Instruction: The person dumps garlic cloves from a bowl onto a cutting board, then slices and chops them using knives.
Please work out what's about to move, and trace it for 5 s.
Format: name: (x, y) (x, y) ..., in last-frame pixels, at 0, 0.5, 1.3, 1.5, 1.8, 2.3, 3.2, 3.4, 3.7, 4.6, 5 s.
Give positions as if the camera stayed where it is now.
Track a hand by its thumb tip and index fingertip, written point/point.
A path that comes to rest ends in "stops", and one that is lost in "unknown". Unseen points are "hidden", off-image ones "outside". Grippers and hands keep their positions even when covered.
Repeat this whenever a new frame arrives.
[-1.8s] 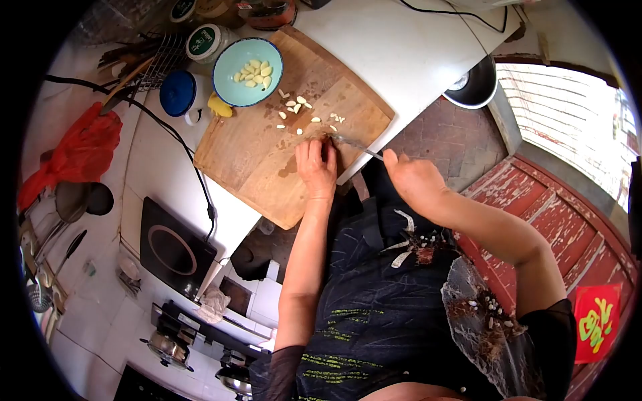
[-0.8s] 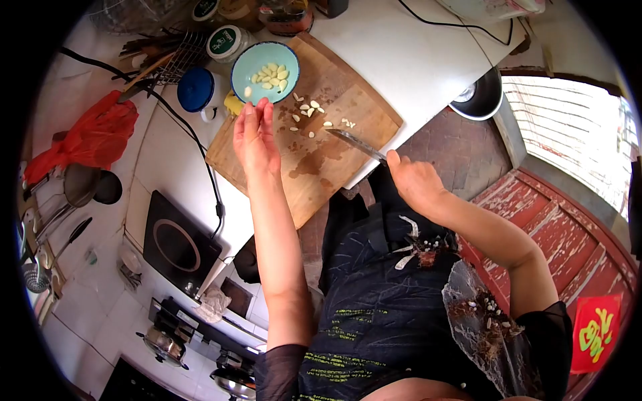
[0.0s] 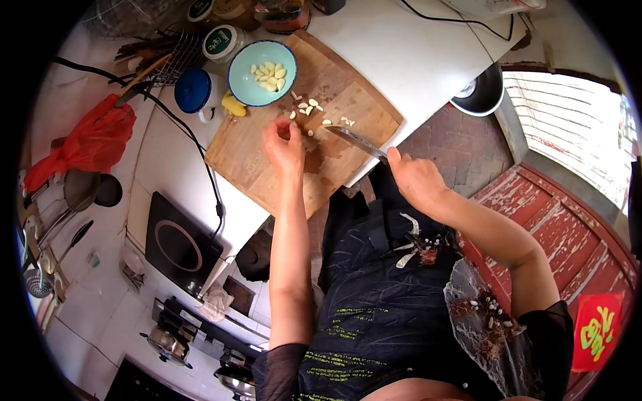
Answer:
steel cleaver with wooden handle: (357, 140) (361, 139) (367, 146) (366, 147) (356, 144) (356, 142) (368, 141) (371, 142) (361, 139) (370, 143) (375, 136)
peeled garlic clove: (292, 115) (308, 124) (336, 139) (337, 141) hidden hidden hidden hidden hidden hidden hidden
peeled garlic clove: hidden hidden hidden hidden hidden (308, 111) (338, 133) (339, 133) (330, 135) hidden hidden
left hand: (294, 125)/(292, 122) (302, 125)/(302, 117) (336, 147)/(333, 142) (337, 146)/(334, 142) (311, 138)/(309, 134) (308, 113)/(306, 108) (338, 137)/(336, 137) (340, 136)/(336, 136) (333, 135)/(328, 136) (325, 122)/(323, 118) (335, 133)/(332, 132)
right hand: (402, 170)/(399, 160) (406, 169)/(403, 158) (413, 175)/(410, 166) (411, 176)/(408, 168) (401, 173)/(398, 165) (400, 170)/(397, 162) (414, 172)/(412, 166) (413, 174)/(411, 168) (401, 169)/(400, 162) (414, 174)/(412, 169) (419, 172)/(417, 164)

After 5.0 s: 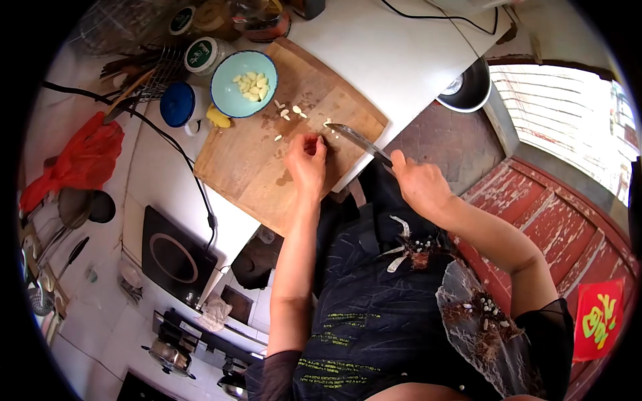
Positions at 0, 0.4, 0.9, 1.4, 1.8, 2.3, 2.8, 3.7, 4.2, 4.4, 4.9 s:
steel cleaver with wooden handle: (359, 140) (355, 144) (346, 145) (340, 141) (342, 141) (342, 140) (343, 141) (352, 144) (355, 149) (351, 147) (343, 142)
peeled garlic clove: (296, 109) (296, 109) (296, 109) (296, 109) hidden hidden hidden (325, 140) (325, 140) (324, 139) (244, 98)
left hand: (319, 140)/(316, 139) (320, 140)/(317, 138) (321, 143)/(318, 139) (243, 116)/(240, 111) (302, 119)/(302, 108) (298, 122)/(297, 111) (299, 116)/(300, 109) (324, 148)/(320, 145) (327, 145)/(323, 144) (327, 145)/(323, 143) (252, 105)/(250, 100)
right hand: (405, 174)/(403, 167) (401, 176)/(399, 167) (387, 173)/(386, 167) (385, 170)/(384, 164) (384, 169)/(384, 164) (387, 171)/(385, 164) (386, 170)/(385, 164) (397, 175)/(395, 167) (400, 179)/(398, 172) (391, 179)/(390, 172) (385, 172)/(383, 164)

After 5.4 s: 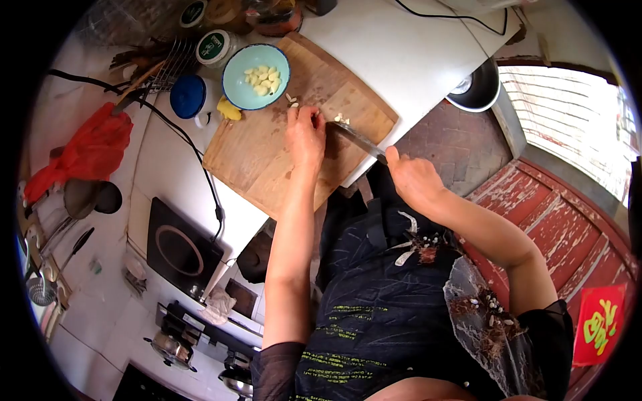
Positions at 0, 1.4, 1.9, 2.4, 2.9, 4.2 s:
steel cleaver with wooden handle: (358, 139) (360, 140) (352, 133) (359, 128) stops
peeled garlic clove: (316, 111) (332, 133) (256, 92) hidden hidden hidden
left hand: (318, 116)/(314, 112) (333, 140)/(331, 136) (259, 98)/(256, 95) (300, 114)/(297, 114) (328, 126)/(326, 126) (298, 110)/(297, 105)

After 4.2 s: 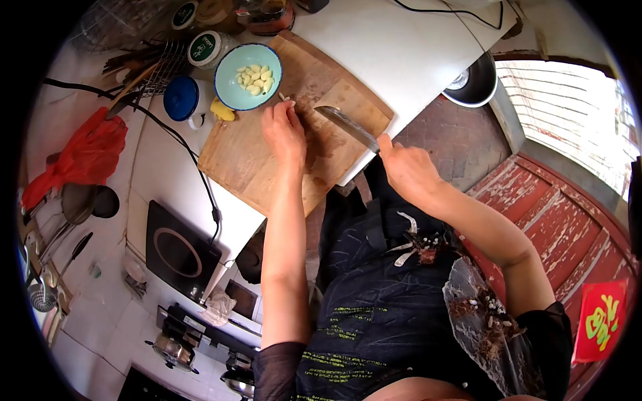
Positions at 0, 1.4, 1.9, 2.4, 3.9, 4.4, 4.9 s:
steel cleaver with wooden handle: (350, 125) (332, 125) (329, 124) (325, 120) (324, 129) (308, 121) (304, 120)
left hand: (291, 110)/(290, 105) (258, 99)/(255, 93) (285, 106)/(286, 100) (308, 132)/(303, 132) (318, 137)/(314, 135) (281, 141)/(276, 138) (285, 131)/(282, 131)
right hand: (393, 159)/(391, 150) (374, 151)/(373, 146) (374, 151)/(373, 146) (376, 139)/(370, 131) (373, 131)/(366, 126) (357, 127)/(351, 120) (359, 123)/(350, 115)

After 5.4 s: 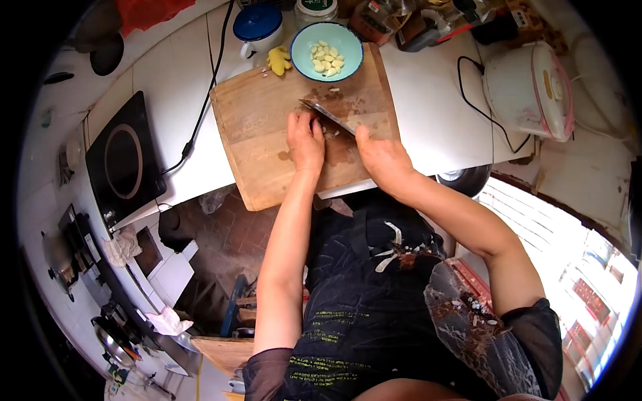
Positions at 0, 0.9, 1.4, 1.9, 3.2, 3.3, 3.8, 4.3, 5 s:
steel cleaver with wooden handle: (332, 116) (350, 120) (348, 124) (345, 123) (351, 111) (345, 106) (349, 122) (339, 126) (356, 125)
left hand: (315, 119)/(314, 115) (334, 130)/(326, 117) (316, 128)/(314, 123) (308, 115)/(304, 109) (309, 118)/(309, 112) (322, 128)/(321, 124) (328, 133)/(326, 128) (328, 135)/(328, 128) (335, 137)/(335, 131)
right hand: (371, 148)/(371, 139) (389, 153)/(388, 142) (387, 156)/(383, 143) (382, 159)/(380, 147) (389, 119)/(394, 109) (385, 117)/(390, 109) (395, 142)/(393, 134) (386, 150)/(381, 140) (403, 151)/(396, 138)

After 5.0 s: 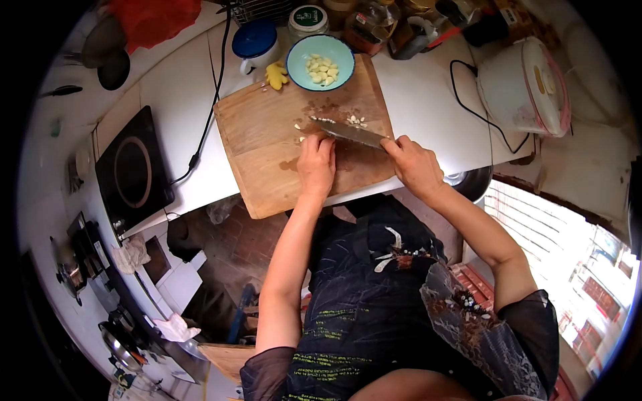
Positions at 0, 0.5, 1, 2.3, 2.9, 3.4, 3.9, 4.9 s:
steel cleaver with wooden handle: (351, 133) (373, 151) (405, 145) (333, 181) (334, 150) (379, 136) (377, 157) (351, 164)
bunch of garlic pieces: (301, 136) (301, 136) (301, 136) (308, 152) (321, 93) hidden hidden hidden
pile of garlic trimmings: (356, 120) (356, 120) (356, 120) (356, 120) (356, 120) (356, 120) (356, 120) (337, 142)
left hand: (332, 146)/(332, 140) (301, 150)/(300, 140) (366, 137)/(366, 121) (304, 160)/(309, 137) (318, 116)/(327, 93) (312, 87)/(318, 76) (336, 133)/(328, 110) (348, 156)/(343, 132)
right hand: (397, 156)/(390, 144) (405, 176)/(400, 160) (430, 171)/(427, 156) (344, 202)/(347, 208) (338, 169)/(341, 177) (388, 157)/(386, 167) (381, 178)/(382, 187) (344, 190)/(343, 198)

